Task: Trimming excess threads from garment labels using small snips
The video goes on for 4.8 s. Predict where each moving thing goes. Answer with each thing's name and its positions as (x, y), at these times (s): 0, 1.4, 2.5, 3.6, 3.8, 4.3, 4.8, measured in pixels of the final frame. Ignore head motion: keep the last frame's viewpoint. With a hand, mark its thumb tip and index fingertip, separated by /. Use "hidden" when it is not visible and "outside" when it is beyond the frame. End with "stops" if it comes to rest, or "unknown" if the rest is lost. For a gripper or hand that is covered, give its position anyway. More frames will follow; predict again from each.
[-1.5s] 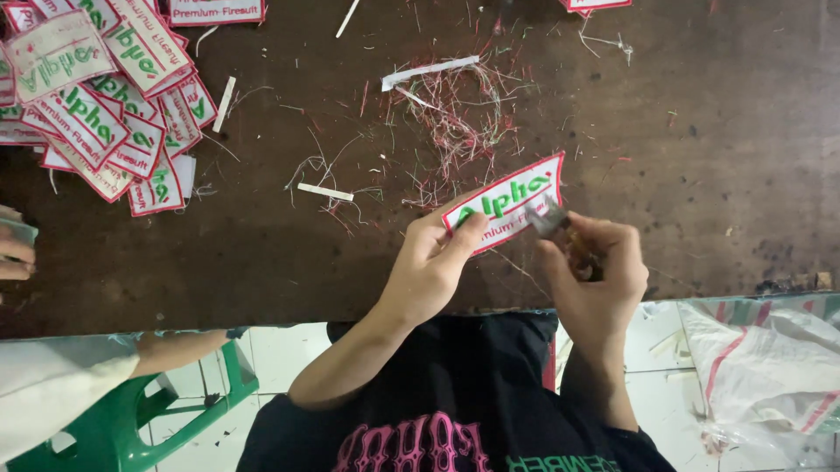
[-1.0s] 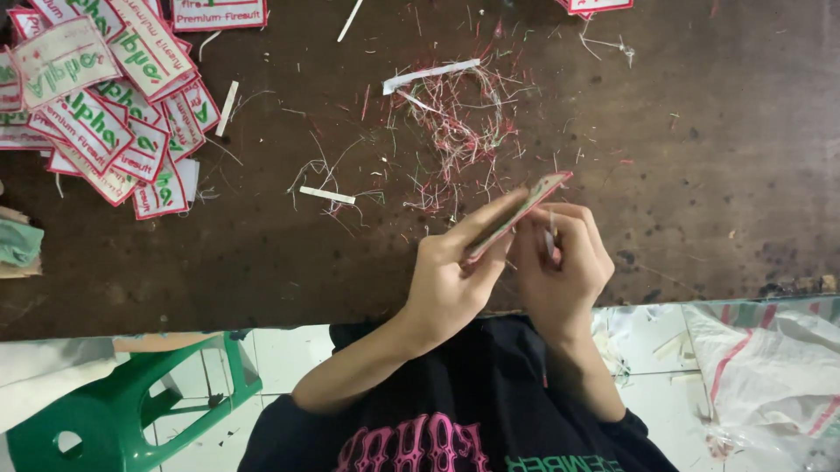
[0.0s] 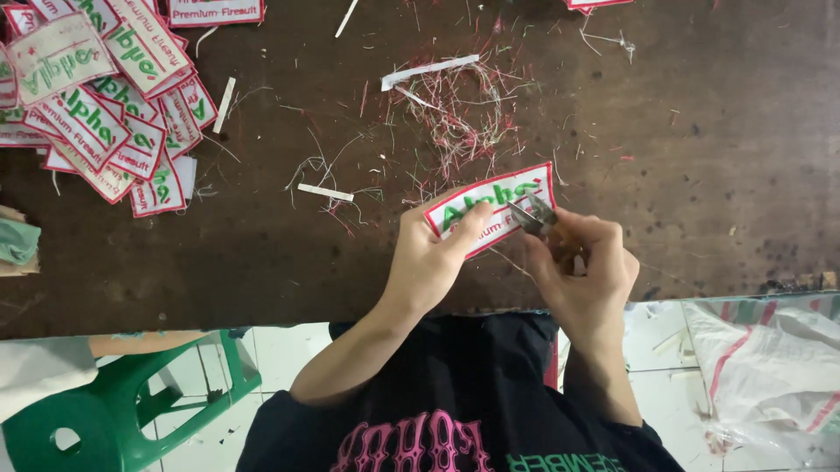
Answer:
small metal thread snips: (546, 226) (535, 229) (536, 260) (590, 226) (564, 223) (549, 223) (539, 235)
red-bordered white Alpha label: (491, 210) (486, 213) (505, 209) (511, 188) (500, 185) (504, 198) (499, 197)
left hand: (495, 210)/(500, 202) (492, 216)/(495, 215) (500, 207)/(509, 189) (482, 201)/(509, 183) (475, 198)/(498, 180) (494, 222)/(512, 204) (493, 214)/(513, 206)
right hand: (528, 235)/(563, 215) (518, 237)/(541, 222) (510, 241)/(510, 240) (569, 209)/(545, 218) (544, 232)/(572, 189) (532, 234)/(555, 212) (522, 249)/(546, 231)

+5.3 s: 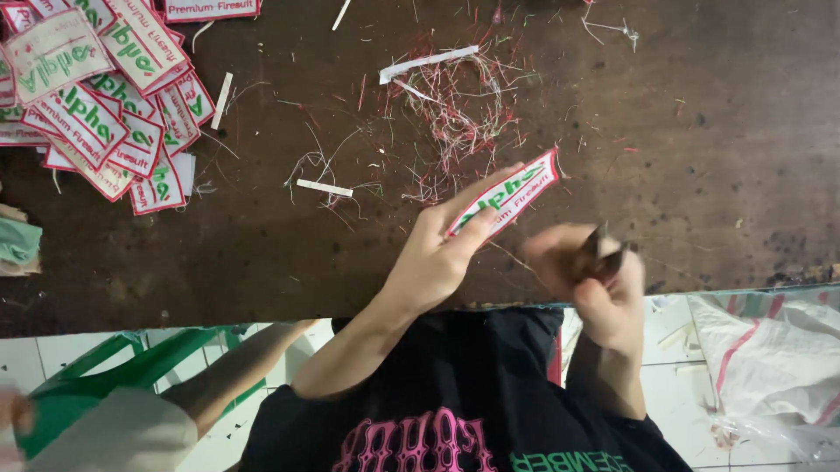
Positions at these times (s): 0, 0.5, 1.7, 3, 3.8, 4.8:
small metal thread snips: (597, 260) (625, 213) (553, 222) (548, 224) stops
red-bordered white Alpha label: (505, 198) (492, 203) (473, 194) (466, 196) stops
left hand: (503, 211)/(528, 178) (491, 222)/(511, 193) (500, 225)/(515, 223) (494, 226)/(504, 217) (490, 232)/(487, 211) (491, 233)/(490, 216)
right hand: (573, 286)/(535, 244) (569, 203)/(586, 167) (532, 234)/(556, 213) (525, 231)/(554, 214) (520, 237)/(548, 219) (536, 245)/(548, 229)

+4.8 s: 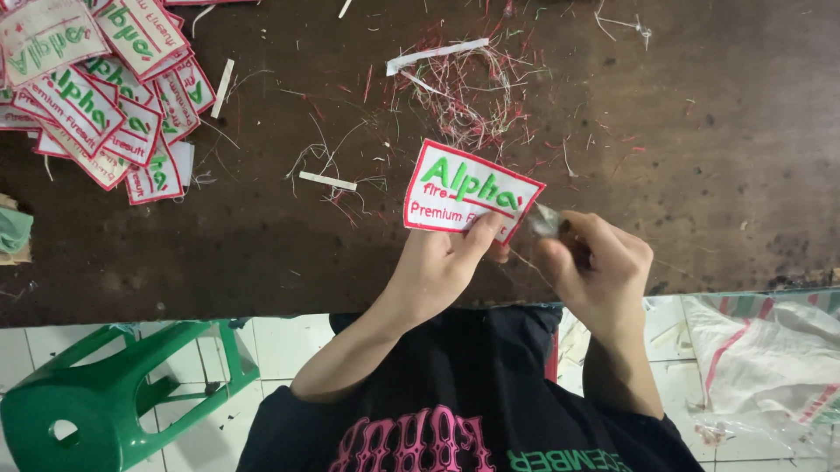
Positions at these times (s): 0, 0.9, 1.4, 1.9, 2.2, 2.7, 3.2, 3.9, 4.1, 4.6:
small metal thread snips: (556, 227) (609, 230) (592, 225) (521, 232) (512, 230) (523, 259) (528, 250) (585, 226) (611, 213) (609, 247)
red-bordered white Alpha label: (471, 193) (511, 213) (511, 166) (520, 174) (521, 185) (525, 164) (518, 178) (511, 184) (523, 200) (516, 171)
left hand: (500, 229)/(498, 211) (485, 200)/(507, 210) (465, 195)/(493, 182) (463, 203)/(485, 184) (466, 206)/(495, 184) (480, 201)/(508, 178) (466, 198)/(495, 181) (467, 203)/(492, 208) (474, 201)/(503, 203) (480, 198)/(494, 190)
right hand: (544, 242)/(556, 226) (578, 215)/(577, 214) (571, 231)/(604, 207) (510, 239)/(532, 209) (502, 239)/(523, 206) (495, 224)/(495, 209) (504, 224)/(511, 228) (548, 202)/(581, 177) (562, 192)/(561, 196) (585, 233)/(595, 222)

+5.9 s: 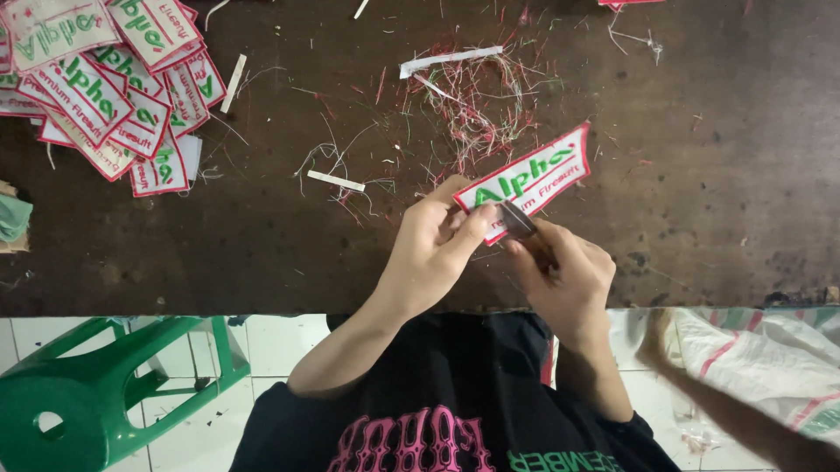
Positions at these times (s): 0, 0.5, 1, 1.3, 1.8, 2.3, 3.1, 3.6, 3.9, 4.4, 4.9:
small metal thread snips: (529, 233) (611, 234) (687, 215) (597, 226) outside (623, 238) (550, 230) (587, 227) (598, 236) (560, 229) (549, 227)
red-bordered white Alpha label: (528, 185) (523, 227) (480, 228) (492, 239) outside stops
red-bordered white Alpha label: outside outside outside outside outside outside (444, 258) (441, 251) (427, 245) (460, 239) (442, 209)
left hand: (483, 216)/(491, 213) (498, 221)/(510, 222) (457, 212)/(481, 211) (468, 225)/(478, 237) (402, 229)/(422, 232) outside (471, 229)/(476, 207) (466, 244)/(490, 227) (456, 243)/(484, 220) (469, 250)/(496, 237) (466, 229)/(470, 209)
right hand: (512, 243)/(528, 227) (619, 203)/(598, 202) (651, 201)/(613, 183) (549, 226)/(554, 227) outside (590, 235)/(590, 205) (493, 234)/(505, 218) (561, 196)/(552, 222) (565, 222)/(560, 206) (528, 233)/(526, 230) (533, 238)/(558, 215)

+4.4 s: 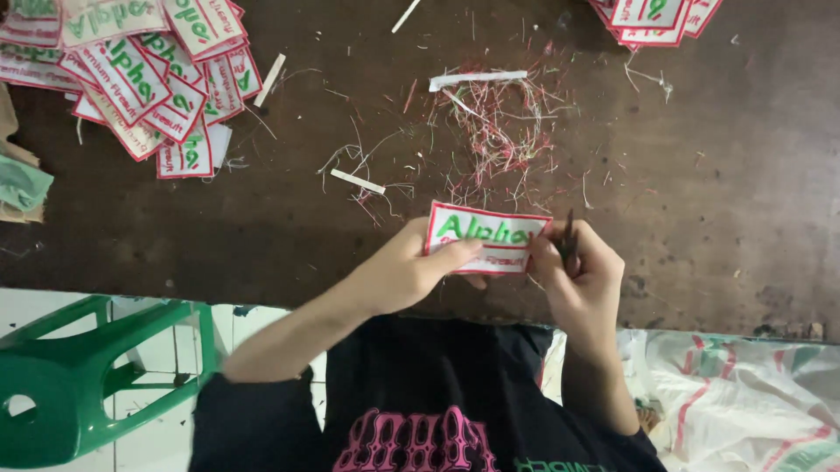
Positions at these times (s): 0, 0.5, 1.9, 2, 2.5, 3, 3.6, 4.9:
small metal thread snips: (568, 245) (559, 242) (545, 240) (552, 242) (548, 236) (571, 222) (568, 232) (620, 227)
red-bordered white Alpha label: (487, 240) (476, 209) (468, 213) (467, 208) (470, 201) (476, 210) (475, 214) (552, 205)
left hand: (487, 254)/(512, 246) (483, 236)/(486, 218) (492, 242)/(486, 216) (489, 238)/(481, 213) (493, 231)/(484, 203) (498, 241)/(495, 213) (497, 242)/(496, 215) (489, 207)/(481, 202)
right hand: (537, 247)/(536, 243) (543, 251)/(568, 232) (536, 247)/(542, 240) (537, 253)/(550, 233) (531, 252)/(547, 227) (541, 231)/(573, 200) (555, 234)/(568, 226) (586, 212)/(598, 254)

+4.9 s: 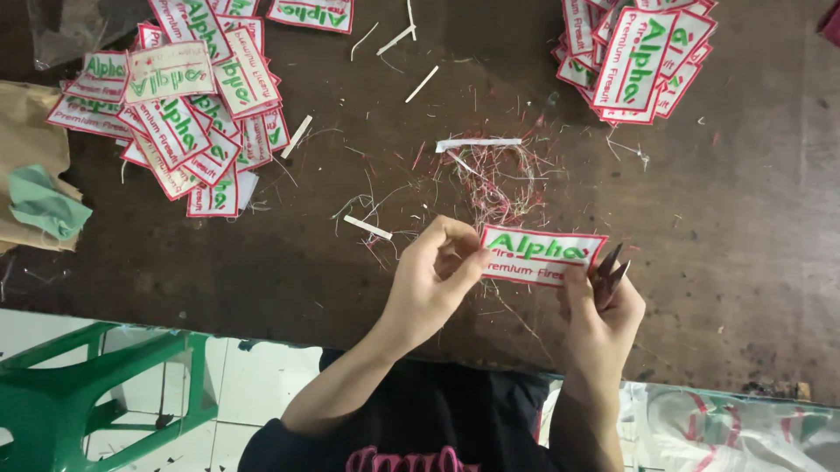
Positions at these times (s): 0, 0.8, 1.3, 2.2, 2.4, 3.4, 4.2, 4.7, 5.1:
small metal thread snips: (606, 279) (545, 288) (528, 280) (529, 271) (544, 270) (535, 284) (594, 289) (604, 284) (537, 287)
red-bordered white Alpha label: (541, 257) (525, 258) (532, 262) (524, 265) (522, 268) (522, 279) (528, 277) (537, 271) (538, 260)
left hand: (488, 256)/(481, 251) (482, 259)/(473, 242) (485, 262)/(484, 254) (478, 261)/(490, 259) (475, 259)/(489, 255) (480, 267)/(489, 265) (505, 274)/(489, 236) (490, 256)/(492, 262) (491, 257)/(488, 265)
right hand: (576, 264)/(587, 303) (522, 294)/(563, 275) (504, 282)/(540, 268) (509, 278)/(530, 259) (522, 268)/(548, 255) (514, 286)/(544, 269) (557, 279)/(561, 299) (575, 273)/(581, 271) (518, 287)/(554, 274)

